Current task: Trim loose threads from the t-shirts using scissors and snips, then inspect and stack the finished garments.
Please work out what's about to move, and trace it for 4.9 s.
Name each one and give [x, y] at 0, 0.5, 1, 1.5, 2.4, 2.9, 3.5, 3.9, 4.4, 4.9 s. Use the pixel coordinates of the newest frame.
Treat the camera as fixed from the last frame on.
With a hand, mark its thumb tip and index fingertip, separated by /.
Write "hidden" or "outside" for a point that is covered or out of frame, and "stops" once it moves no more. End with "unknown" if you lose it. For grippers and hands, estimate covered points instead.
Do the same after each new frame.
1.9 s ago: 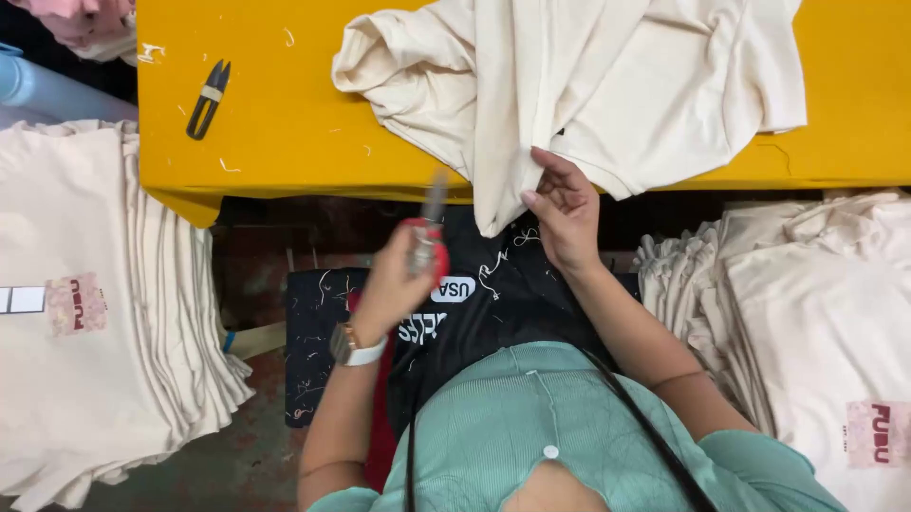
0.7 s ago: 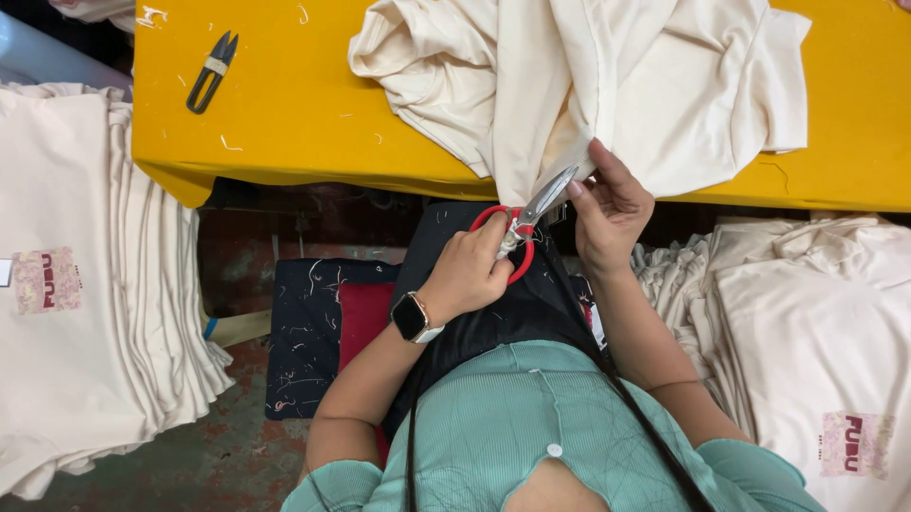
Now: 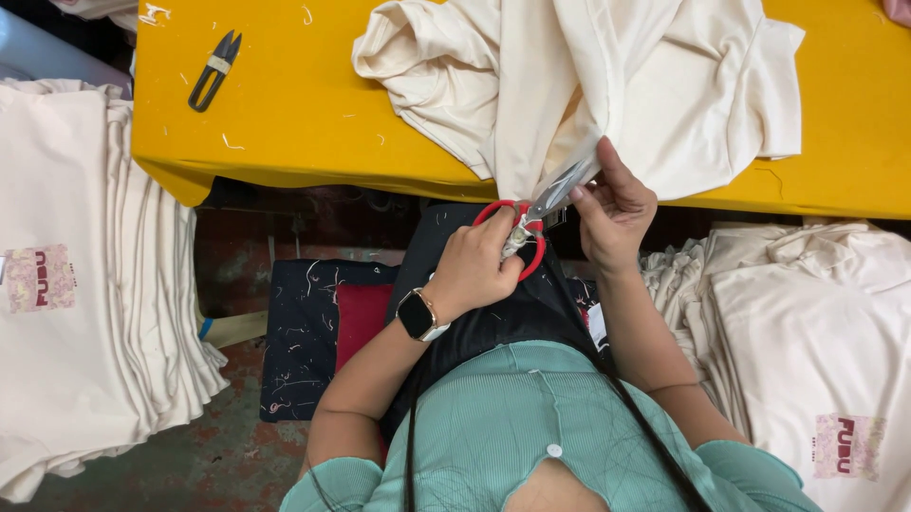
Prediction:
red-handled scissors: [531, 219] [533, 220] [538, 216] [542, 214] [539, 215] [539, 212] [536, 209] [512, 205] [528, 211] [499, 178]
left hand: [509, 258]/[519, 217] [510, 260]/[521, 219] [513, 256]/[526, 214] [519, 256]/[531, 211] [514, 255]/[527, 214] [517, 253]/[529, 208] [516, 249]/[529, 215] [501, 247]/[505, 209] [507, 250]/[520, 206] [531, 214]/[514, 177]
right hand: [574, 190]/[607, 148] [588, 186]/[610, 153] [579, 189]/[616, 144] [579, 190]/[618, 144] [597, 176]/[620, 143] [580, 184]/[616, 139] [577, 181]/[617, 132] [579, 177]/[623, 116] [576, 178]/[626, 120] [554, 195]/[584, 145]

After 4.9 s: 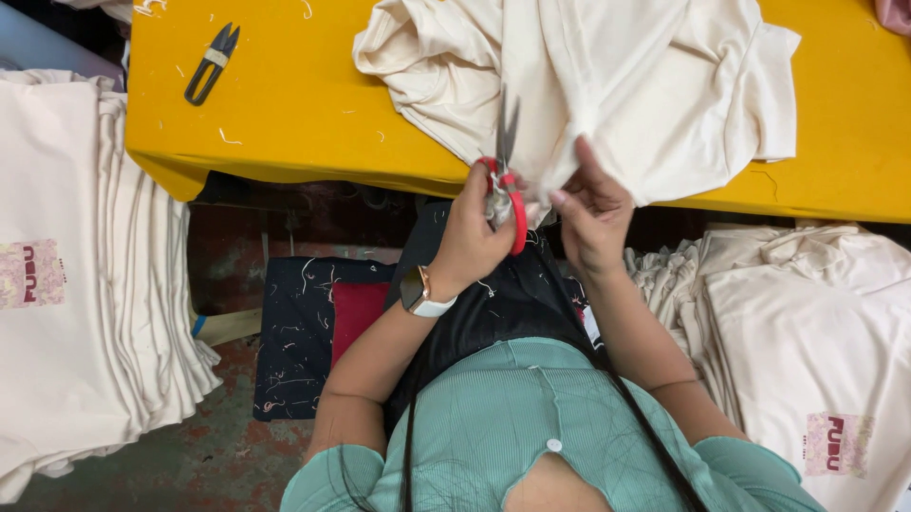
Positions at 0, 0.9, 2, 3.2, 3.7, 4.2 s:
red-handled scissors: [503, 178] [450, 227] [299, 133] [254, 78] stops
cream FUBU t-shirt: [584, 88] [575, 85] [583, 92] [607, 121] [620, 54] outside
left hand: [533, 214]/[517, 177] [472, 253]/[464, 233] [319, 154]/[313, 133] [407, 238]/[423, 185] unknown
right hand: [555, 196]/[586, 146] [577, 84]/[574, 35] [817, 28]/outside outside unknown

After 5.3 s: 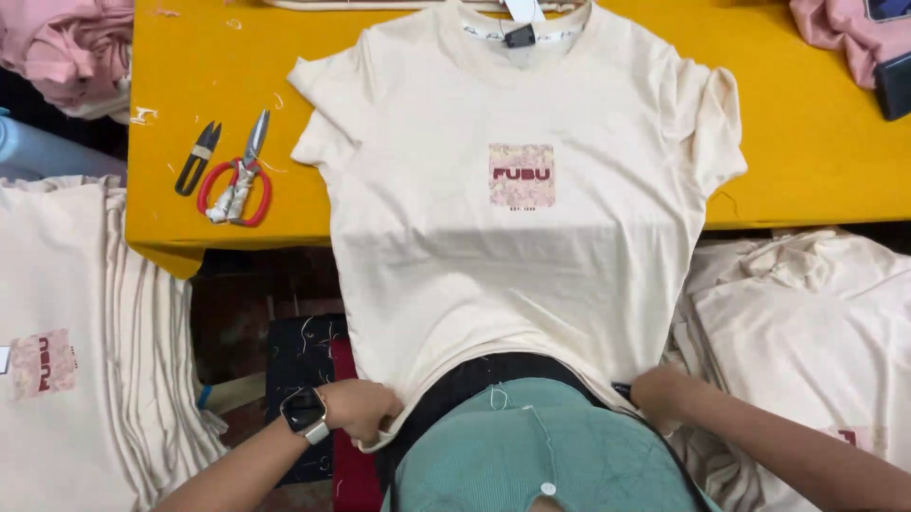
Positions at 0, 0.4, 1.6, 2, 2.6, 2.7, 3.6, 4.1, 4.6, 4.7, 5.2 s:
cream FUBU t-shirt: [515, 213] [505, 203] [512, 199] [493, 195] [508, 200] [505, 199] [490, 220] [499, 192] [527, 204] [526, 206] [542, 204]
left hand: [368, 449]/[374, 436] [401, 157]/[407, 142] [406, 154]/[434, 144] [354, 170]/[364, 164] [376, 166]/[384, 163] [376, 165]/[383, 162] [325, 81]/[327, 78] [331, 36]/[313, 24] [417, 236]/[409, 215] [418, 233]/[413, 225] [361, 220]/[365, 222]
right hand: [647, 393]/[650, 390] [585, 239]/[575, 229] [651, 146]/[633, 141] [608, 202]/[610, 215] [738, 393]/[764, 405] [716, 369]/[743, 381] [456, 118]/[453, 88] [400, 133]/[413, 71] [498, 207]/[498, 192] [462, 230]/[460, 205] [514, 182]/[499, 180]

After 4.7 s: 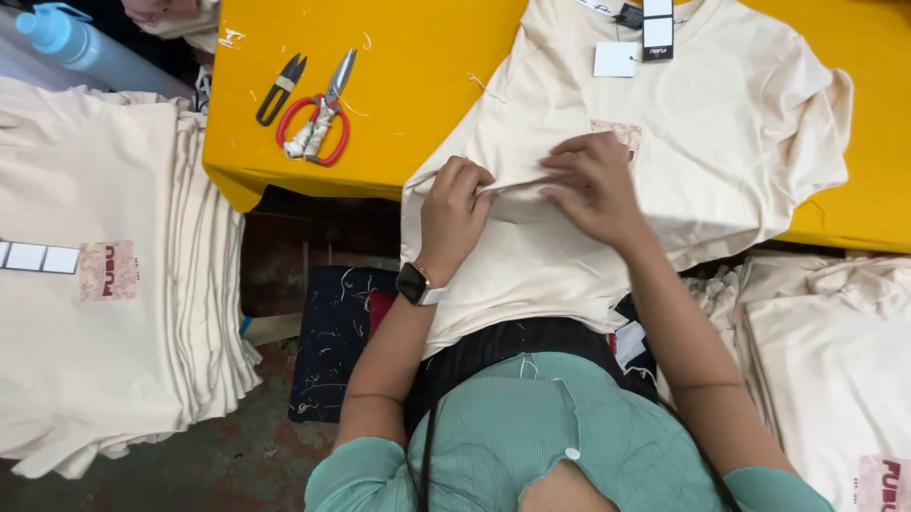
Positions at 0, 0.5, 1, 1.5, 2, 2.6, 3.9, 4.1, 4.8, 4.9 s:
cream FUBU t-shirt: [605, 178] [621, 179] [626, 173] [627, 175] [630, 178] [633, 188] [576, 181] [580, 177] [570, 177] [568, 179]
left hand: [491, 190]/[489, 182] [437, 169]/[441, 171] [416, 172]/[420, 127] [420, 175]/[422, 132] [456, 202]/[485, 179] [461, 197]/[475, 184] [667, 222]/[687, 187] [640, 173]/[650, 157] [577, 152]/[596, 113] [570, 152]/[591, 114]
right hand: [540, 193]/[542, 166] [598, 151]/[584, 146] [636, 153]/[621, 136] [647, 165]/[633, 146] [671, 174]/[656, 205] [695, 180]/[657, 223] [692, 237]/[700, 245] [733, 244]/[744, 255] [775, 225]/[777, 212] [775, 227]/[777, 212]

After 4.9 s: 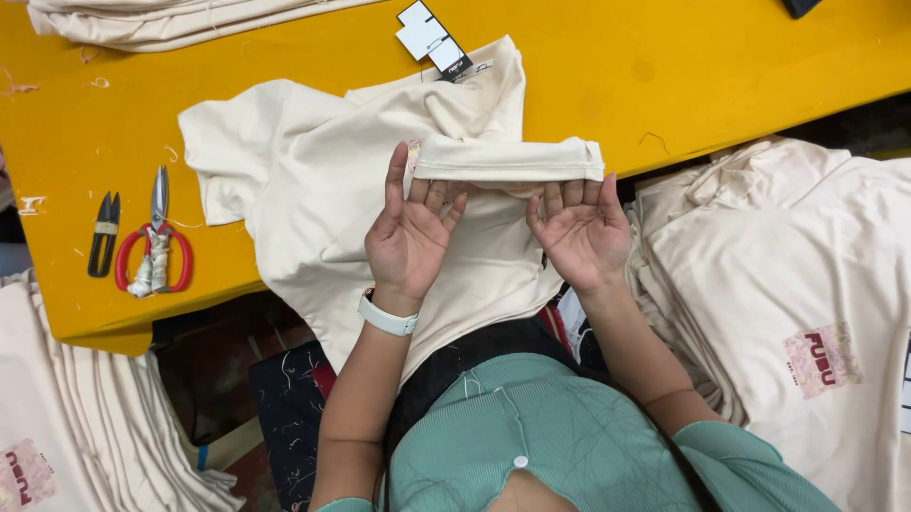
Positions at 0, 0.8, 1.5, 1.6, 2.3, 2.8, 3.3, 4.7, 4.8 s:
cream FUBU t-shirt: [406, 213] [390, 212] [387, 231] [388, 229] [442, 210] [448, 202] [432, 177] [391, 170] [390, 171]
left hand: [393, 190]/[400, 146] [401, 219]/[403, 168] [382, 244]/[413, 219] [384, 245]/[412, 222] [335, 177]/[343, 151] [303, 95]/[297, 80] [276, 17]/outside [256, 115]/[261, 98] [251, 112]/[258, 98]
right hand: [612, 180]/[600, 170] [618, 178]/[586, 166] [635, 185]/[603, 221] [638, 185]/[602, 218] [700, 132]/[719, 121] [551, 39]/[561, 19] [522, 3]/outside [391, 199]/[371, 179] [391, 199]/[374, 182]

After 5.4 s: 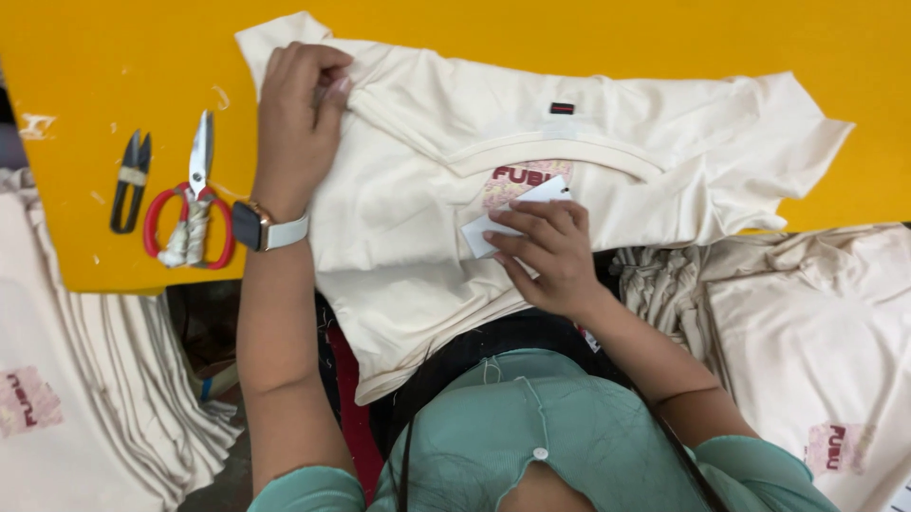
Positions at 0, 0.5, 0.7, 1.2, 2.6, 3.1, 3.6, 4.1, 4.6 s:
cream FUBU t-shirt: [491, 199] [496, 196] [493, 203] [489, 198] [485, 194] [509, 198] [565, 62] [529, 88] [561, 144]
left hand: [344, 79]/[347, 70] [422, 137]/[423, 133] [406, 126]/[412, 124] [327, 107]/[357, 75] [340, 107]/[362, 78] [208, 45]/[212, 35] outside [299, 273]/[301, 238] [334, 327]/[333, 324]
right hand: [495, 251]/[486, 240] [486, 236]/[478, 205] [441, 232]/[445, 175] [446, 222]/[455, 174] [475, 218]/[460, 188] outside outside [685, 245]/[691, 237] [715, 298]/[709, 281]

